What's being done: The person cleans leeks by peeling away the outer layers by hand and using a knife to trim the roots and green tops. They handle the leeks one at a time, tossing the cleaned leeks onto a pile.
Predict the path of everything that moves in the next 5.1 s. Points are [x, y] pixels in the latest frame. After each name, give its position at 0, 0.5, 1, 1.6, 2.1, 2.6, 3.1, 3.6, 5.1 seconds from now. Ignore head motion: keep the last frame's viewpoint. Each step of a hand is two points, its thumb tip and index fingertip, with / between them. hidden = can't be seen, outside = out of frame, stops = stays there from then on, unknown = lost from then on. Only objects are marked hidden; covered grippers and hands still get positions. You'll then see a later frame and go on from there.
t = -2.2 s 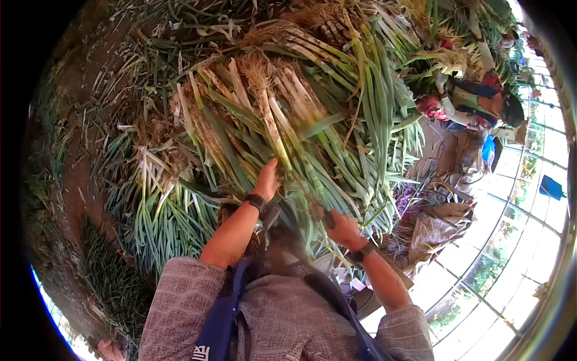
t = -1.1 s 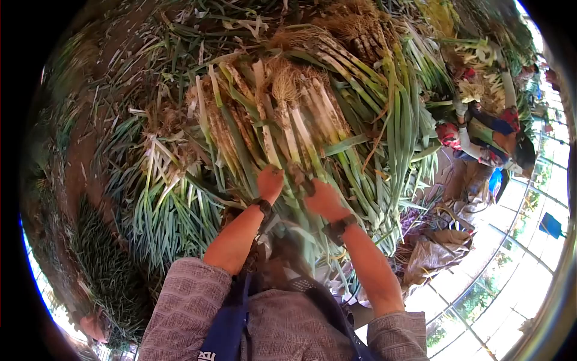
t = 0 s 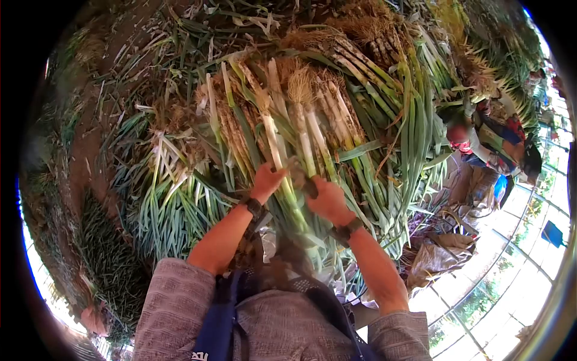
dark-handled metal trimming tool: [306, 183] [319, 222] [304, 194] [293, 188] [332, 214] [324, 171] [336, 243] [338, 221] [328, 250]
thick leek with bushy roots: [309, 162] [309, 162] [309, 162] [309, 162] [309, 162] [309, 162] [309, 162] [310, 176] [279, 184]
long white-stemmed leek: [281, 176] [273, 184] [279, 183] [271, 182] [283, 189] [284, 186] [294, 179] [290, 180] [260, 172]
left hand: [286, 166]/[282, 166] [275, 170]/[274, 172] [273, 166]/[276, 165] [274, 169]/[276, 171] [293, 173]/[295, 176] [294, 165]/[295, 166] [306, 155]/[302, 158] [301, 161]/[306, 160] [259, 143]/[268, 148]
right hand: [308, 190]/[313, 181] [323, 233]/[326, 224] [308, 202]/[313, 192] [294, 195]/[302, 184] [332, 223]/[338, 215] [326, 181]/[331, 175] [337, 253]/[341, 242] [337, 228]/[342, 220] [330, 259]/[331, 251]

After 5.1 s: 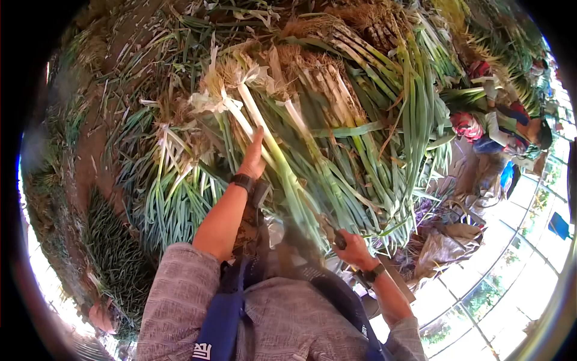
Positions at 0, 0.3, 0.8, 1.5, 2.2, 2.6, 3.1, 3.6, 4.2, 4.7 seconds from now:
dark-handled metal trimming tool: [332, 232] [326, 219] [324, 214] [327, 204] [333, 208] [332, 210] [335, 218] [333, 209] [336, 212] [346, 212]
thick leek with bushy roots: [281, 164] [284, 163] [281, 158] [286, 154] [294, 153] [294, 153] [294, 153] [294, 153] [300, 156] [322, 161]
long white-stemmed leek: [262, 153] [266, 151] [264, 151] [270, 149] [278, 154] [279, 155] [269, 152] [276, 147] [287, 154] [298, 154]
left hand: [261, 124]/[270, 130] [265, 123]/[275, 126] [265, 122]/[273, 122] [277, 133]/[276, 132] [287, 135]/[284, 139] [290, 138]/[284, 142] [276, 136]/[271, 139] [282, 125]/[281, 131] [300, 138]/[291, 140] [305, 134]/[312, 135]
right hand: [334, 241]/[336, 233] [332, 227]/[334, 218] [328, 223]/[332, 215] [327, 213]/[332, 201] [336, 218]/[341, 210] [334, 221]/[340, 213] [338, 227]/[343, 218] [334, 218]/[340, 207] [340, 221]/[344, 214] [348, 219]/[352, 211]

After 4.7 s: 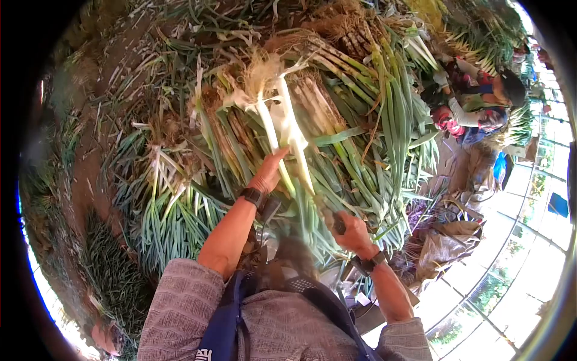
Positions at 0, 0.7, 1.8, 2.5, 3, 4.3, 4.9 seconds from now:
dark-handled metal trimming tool: [332, 218] [356, 210] [391, 200] [361, 232] [335, 219] [349, 221] [348, 217]
thick leek with bushy roots: [303, 169] [317, 172] [312, 185] [130, 114] [95, 185] hidden hidden
long white-stemmed leek: [280, 164] [289, 166] [276, 146] [126, 96] [96, 190] hidden hidden
leek with loose pale sheath: hidden hidden hidden hidden hidden [299, 158] [300, 144]
left hand: [285, 145]/[293, 146] [301, 135]/[310, 136] [289, 119]/[317, 120] unknown
right hand: [334, 224]/[338, 216] [356, 218]/[362, 208] [392, 210]/[401, 189] [360, 243]/[360, 230] [342, 232]/[344, 223] [352, 232]/[358, 226] [349, 226]/[356, 219]

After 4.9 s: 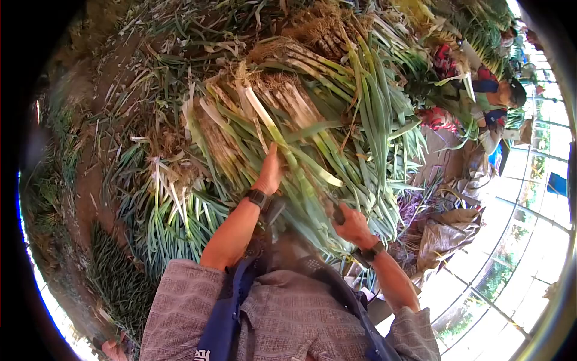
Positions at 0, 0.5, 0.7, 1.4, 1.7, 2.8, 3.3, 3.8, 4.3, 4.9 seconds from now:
dark-handled metal trimming tool: [332, 208] [339, 198] [340, 197] [340, 171] [330, 180] [296, 212] [287, 210] [295, 215] [302, 202] [317, 219]
leek with loose pale sheath: [281, 144] [301, 155] [302, 147] [294, 169] [264, 175] [142, 208] hidden hidden hidden hidden
thin leek: hidden hidden hidden hidden hidden hidden hidden [253, 154] [265, 149] [279, 167]
left hand: [278, 140]/[291, 144] [294, 147]/[303, 143] [298, 149]/[303, 137] [284, 160]/[306, 162] [250, 156]/[279, 190] [145, 200]/[143, 205] [239, 175]/[238, 175] [255, 160]/[256, 158] [270, 153]/[269, 153] [284, 172]/[287, 174]
right hand: [333, 217]/[339, 210] [339, 205]/[345, 196] [344, 202]/[349, 193] [341, 185]/[341, 167] [334, 192]/[338, 174] [304, 220]/[306, 212] [290, 217]/[294, 210] [296, 225]/[302, 217] [302, 209]/[307, 200] [319, 228]/[324, 222]

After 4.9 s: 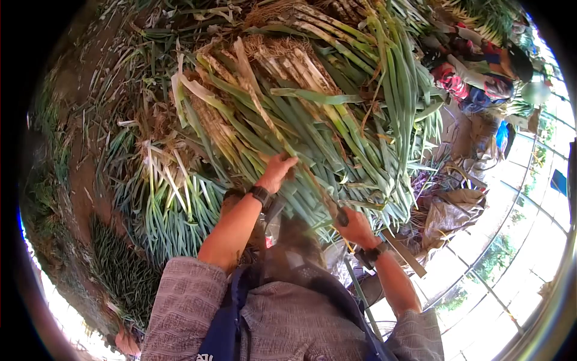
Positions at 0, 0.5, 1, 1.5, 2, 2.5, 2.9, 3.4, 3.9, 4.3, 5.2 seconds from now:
dark-handled metal trimming tool: [334, 208] [343, 221] [358, 232] [354, 226] [356, 229] [354, 223] [352, 221] [360, 217] [341, 204] [343, 181] [345, 175]
thin leek: [288, 149] [304, 177] [307, 185] [314, 182] [314, 182] [319, 182] [314, 178] [328, 163] [283, 136] [309, 153] [284, 145]
left hand: [296, 154]/[298, 156] [312, 188]/[312, 191] [318, 194]/[319, 196] [324, 194]/[324, 195] [323, 192]/[322, 191] [328, 188]/[327, 188] [323, 183]/[320, 184] [328, 153]/[326, 150] [284, 120]/[272, 120] [309, 141]/[310, 139] [287, 130]/[281, 127]
right hand: [336, 219]/[342, 211] [347, 236]/[349, 225] [364, 243]/[369, 238] [361, 238]/[362, 230] [362, 240]/[364, 233] [358, 232]/[363, 225] [356, 232]/[360, 224] [360, 228]/[365, 220] [344, 214]/[346, 204] [344, 190]/[348, 181] [346, 186]/[349, 176]

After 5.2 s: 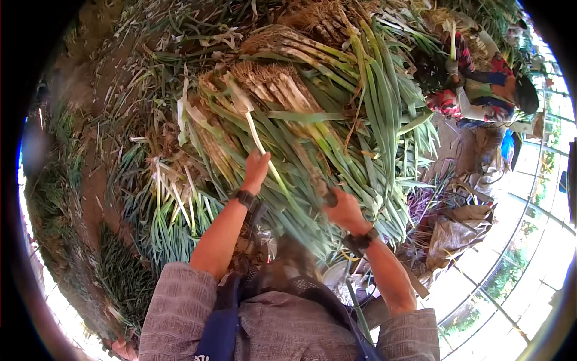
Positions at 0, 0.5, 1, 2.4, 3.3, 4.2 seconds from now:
dark-handled metal trimming tool: [325, 191] [345, 168] [356, 161] [369, 176] [382, 213] [376, 209]
leek with dirt-streaked stem: hidden hidden hidden [308, 147] [327, 153] [329, 150]
left hand: [271, 149]/[268, 148] [240, 357]/outside outside [275, 104]/[278, 110] [347, 156]/[348, 151] [344, 149]/[343, 150]
right hand: [326, 201]/[330, 192] [348, 179]/[351, 172] [355, 173]/[360, 169] [372, 190]/[376, 184] [384, 229]/[389, 223] [376, 223]/[382, 219]

